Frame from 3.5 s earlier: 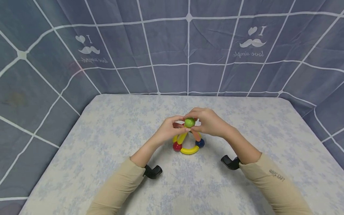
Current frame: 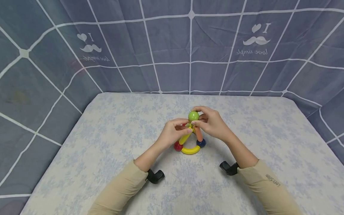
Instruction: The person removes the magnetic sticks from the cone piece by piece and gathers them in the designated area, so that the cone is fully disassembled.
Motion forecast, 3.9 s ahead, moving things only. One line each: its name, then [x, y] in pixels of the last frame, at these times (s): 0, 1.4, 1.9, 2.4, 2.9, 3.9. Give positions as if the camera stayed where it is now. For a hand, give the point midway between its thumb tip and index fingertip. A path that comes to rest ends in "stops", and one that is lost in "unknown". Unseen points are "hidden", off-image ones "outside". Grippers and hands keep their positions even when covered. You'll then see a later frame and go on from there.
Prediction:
green magnetic ball: [193, 116] [219, 111] [226, 113] stops
right hand: [190, 118] [216, 112] [223, 113] [225, 110] [224, 111] [228, 110]

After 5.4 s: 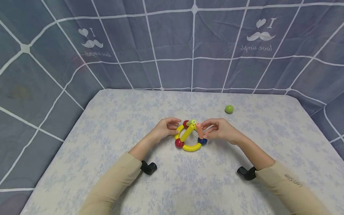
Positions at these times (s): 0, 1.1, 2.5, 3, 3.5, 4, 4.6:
salmon pink magnetic stick: [200, 131] [201, 129] [207, 120] [222, 115] [239, 111] [242, 110] [240, 109]
right hand: [201, 132] [197, 135] [201, 127] [220, 119] [236, 116] [240, 114] [239, 113]

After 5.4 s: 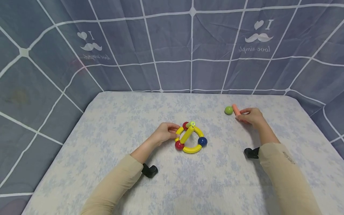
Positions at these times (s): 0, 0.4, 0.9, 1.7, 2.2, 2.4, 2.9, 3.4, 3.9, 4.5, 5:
left hand: [178, 133] [178, 132] [178, 131] [177, 138] [179, 140] [179, 140] [179, 142] stops
right hand: [237, 115] [238, 116] [237, 116] [203, 132] [186, 138] [183, 138] [181, 138] [180, 138] [180, 138] [181, 138] [186, 141]

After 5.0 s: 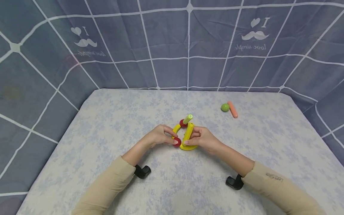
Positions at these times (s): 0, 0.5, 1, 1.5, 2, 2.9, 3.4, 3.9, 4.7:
straight yellow magnetic stick: [188, 134] [198, 130] [216, 119] [230, 115] [238, 112] [242, 108] [240, 109] stops
left hand: [176, 140] [176, 140] [176, 139] [176, 133] stops
right hand: [183, 138] [193, 134] [212, 123] [226, 118] [233, 116] [240, 112] stops

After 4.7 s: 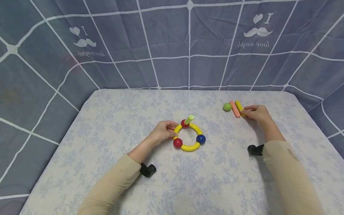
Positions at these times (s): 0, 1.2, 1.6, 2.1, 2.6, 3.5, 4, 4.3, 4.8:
light green magnetic stick: [189, 119] [189, 119] [189, 119] [190, 119] [189, 118] [188, 111] stops
left hand: [177, 131] [177, 125] [179, 123] [183, 122] stops
right hand: [241, 110] [226, 107] [200, 117] [187, 121] [185, 121] [185, 114] [187, 111] stops

